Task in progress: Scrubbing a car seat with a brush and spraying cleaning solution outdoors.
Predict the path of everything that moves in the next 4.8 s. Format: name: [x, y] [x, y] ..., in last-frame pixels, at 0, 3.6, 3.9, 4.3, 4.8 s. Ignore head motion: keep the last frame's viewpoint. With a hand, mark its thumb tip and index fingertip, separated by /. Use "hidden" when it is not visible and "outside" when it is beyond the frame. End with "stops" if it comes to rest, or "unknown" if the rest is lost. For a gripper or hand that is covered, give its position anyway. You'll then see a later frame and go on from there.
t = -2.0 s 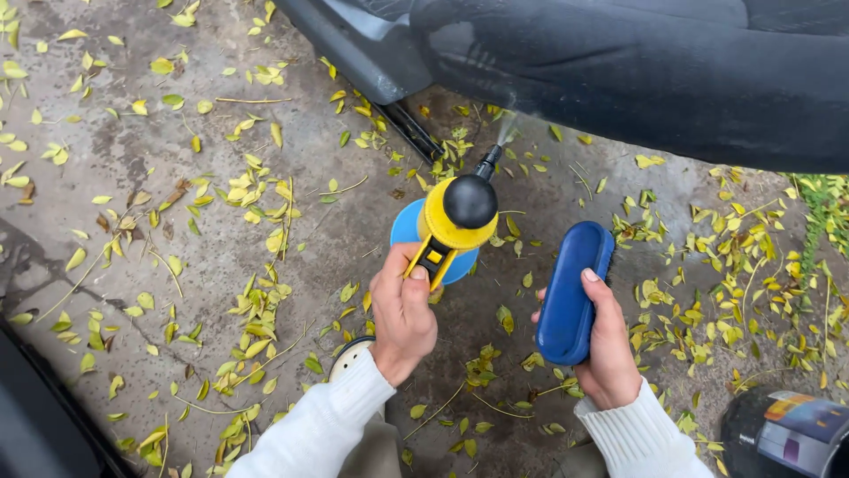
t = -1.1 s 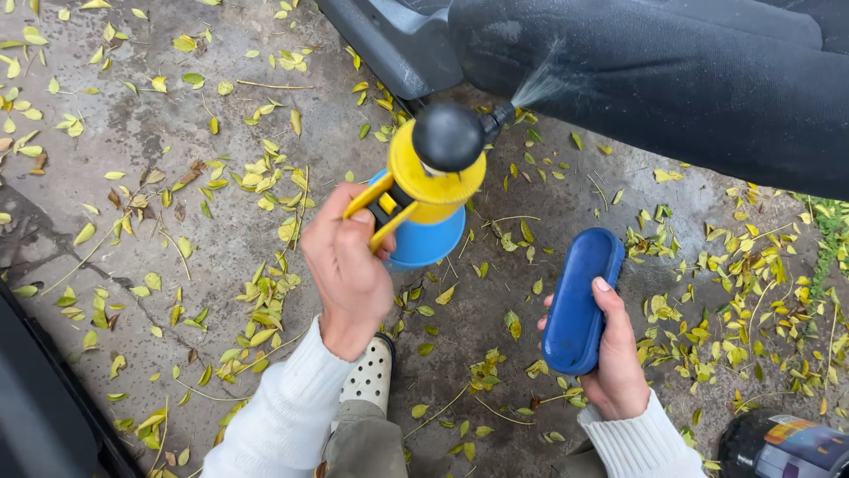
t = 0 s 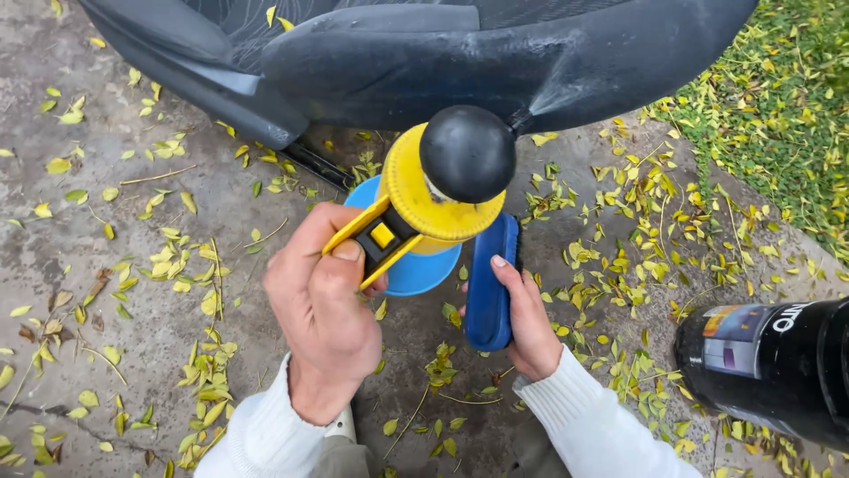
yellow and blue pump sprayer: [431, 206] [454, 279] stops
blue scrub brush: [492, 283] [817, 48] [752, 48] [658, 66] outside
left hand: [343, 246]/[376, 235] [700, 109]/[798, 67] [670, 99]/[773, 56] [636, 117]/[717, 57] [728, 48]/outside
right hand: [499, 260]/[479, 267] outside/[728, 3] outside outside outside

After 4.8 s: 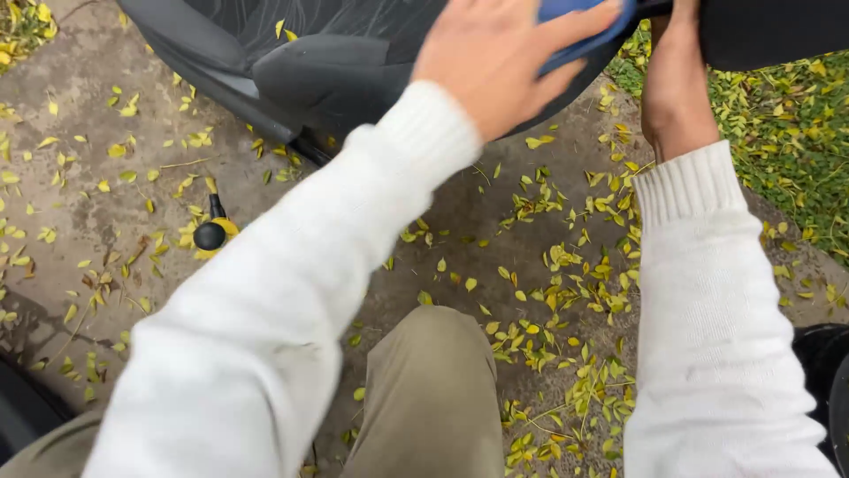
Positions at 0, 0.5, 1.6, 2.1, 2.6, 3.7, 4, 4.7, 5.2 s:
blue scrub brush: [577, 27] hidden [502, 116] [563, 125] [543, 129] [331, 146] [395, 116] [345, 89] [366, 93]
right hand: outside [647, 3]/[588, 4] outside outside outside outside outside [424, 52]/[418, 9] [432, 50]/[423, 22]

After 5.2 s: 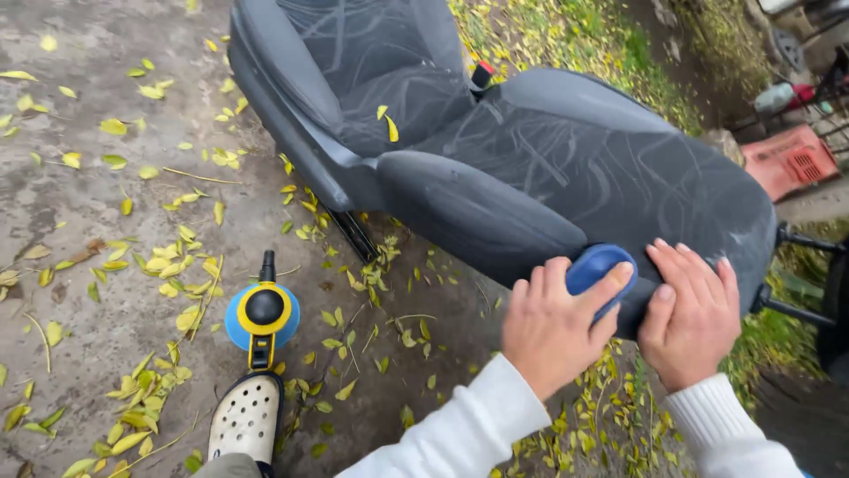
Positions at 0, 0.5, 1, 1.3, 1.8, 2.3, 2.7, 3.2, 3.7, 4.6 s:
blue scrub brush: [594, 279] [485, 194] [368, 185] [441, 250] [390, 238] [415, 241] [404, 244] [442, 265] [427, 222] [362, 164]
left hand: [578, 280]/[579, 235] [492, 218]/[489, 179] [410, 206]/[386, 187] [418, 229]/[395, 220] [377, 219]/[374, 216] [397, 226]/[387, 222] [389, 234]/[379, 228] [444, 248]/[411, 232] [437, 231]/[411, 209] [393, 171]/[374, 145]
right hand: [661, 274]/[647, 242] [659, 269]/[646, 247] [659, 294]/[649, 264] [660, 285]/[646, 257] [664, 300]/[653, 267] [659, 289]/[651, 260] [653, 299]/[645, 272] [650, 295]/[639, 266] stops

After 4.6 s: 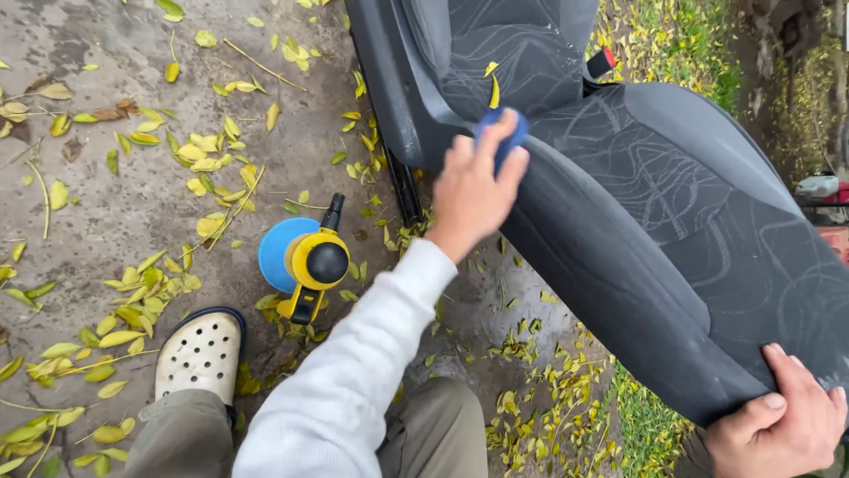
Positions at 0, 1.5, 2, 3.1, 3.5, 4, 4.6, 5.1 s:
yellow and blue pump sprayer: [308, 258] [308, 258] [308, 258] [308, 258] [308, 258] [308, 258] [308, 258] [330, 251]
blue scrub brush: [499, 141] [567, 335] [584, 330] [700, 405] [742, 391] [743, 358] [814, 328] outside
left hand: [534, 163]/[522, 123] [563, 303]/[525, 273] [571, 319]/[534, 291] [687, 404]/[689, 381] [704, 375]/[739, 362] [733, 388]/[783, 362] outside/[833, 264] [713, 466]/outside
right hand: [775, 399]/[768, 362] [776, 394]/[769, 358] [785, 396]/[775, 360] [805, 392]/[783, 348] [804, 388]/[788, 349] [822, 397]/[800, 349] [401, 381]/[444, 318] [317, 300]/[323, 276]

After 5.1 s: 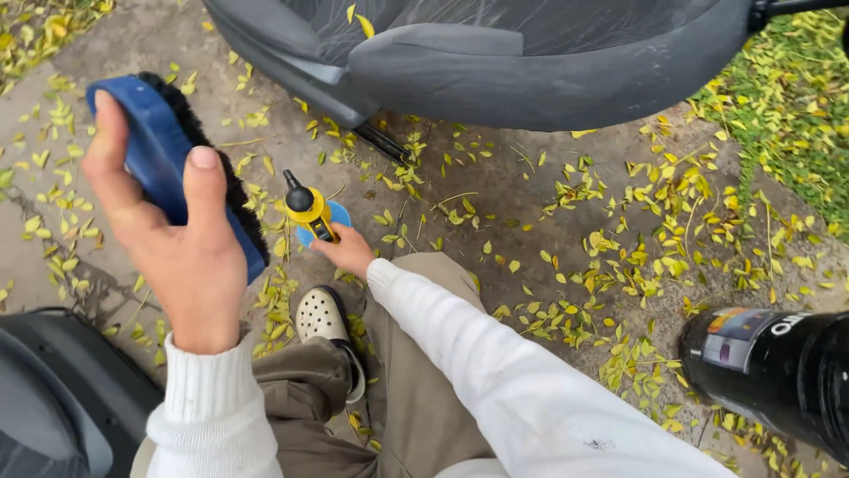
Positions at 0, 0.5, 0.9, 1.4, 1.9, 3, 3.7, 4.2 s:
yellow and blue pump sprayer: [314, 215] [666, 228] outside [718, 259] [632, 217] [305, 147] [248, 125] [258, 155]
blue scrub brush: [176, 170] [259, 95] [286, 109] [237, 124] [202, 84] [112, 15] [155, 8] [167, 22]
left hand: [213, 162]/[131, 110] [288, 93]/[219, 26] [320, 113]/[260, 45] [279, 123]/[205, 58] [244, 85]/[165, 17] [151, 21]/outside [179, 17]/outside [180, 19]/outside
right hand: [312, 245]/[320, 232] [823, 270]/[721, 274] outside outside/[832, 288] [779, 212]/[706, 231] [335, 141]/[334, 141] [238, 130]/[244, 112] [241, 159]/[254, 145]

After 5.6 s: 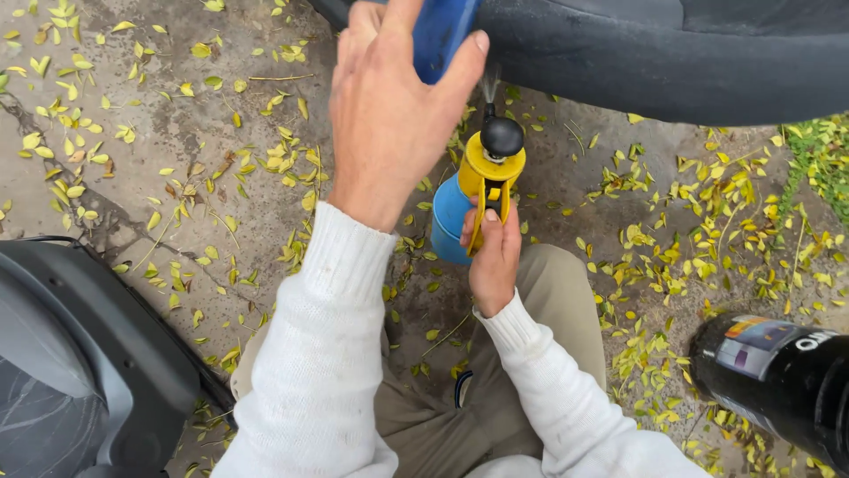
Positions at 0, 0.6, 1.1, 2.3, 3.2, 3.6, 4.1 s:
yellow and blue pump sprayer: [478, 193] [708, 281] [554, 229] [383, 202] stops
blue scrub brush: [442, 33] [501, 43] [485, 44] [791, 157] [540, 106] [480, 74] [550, 86]
left hand: [475, 43]/outside [523, 69]/outside [507, 74]/outside [767, 169]/[720, 141] [555, 103]/[522, 88] [509, 84]/[478, 70] [542, 82]/[508, 54]
right hand: [495, 210]/[479, 198] [747, 347]/[714, 311] [578, 247]/[555, 234] [812, 34]/outside [746, 67]/[749, 6] [734, 71]/[757, 6] [744, 71]/[769, 5]

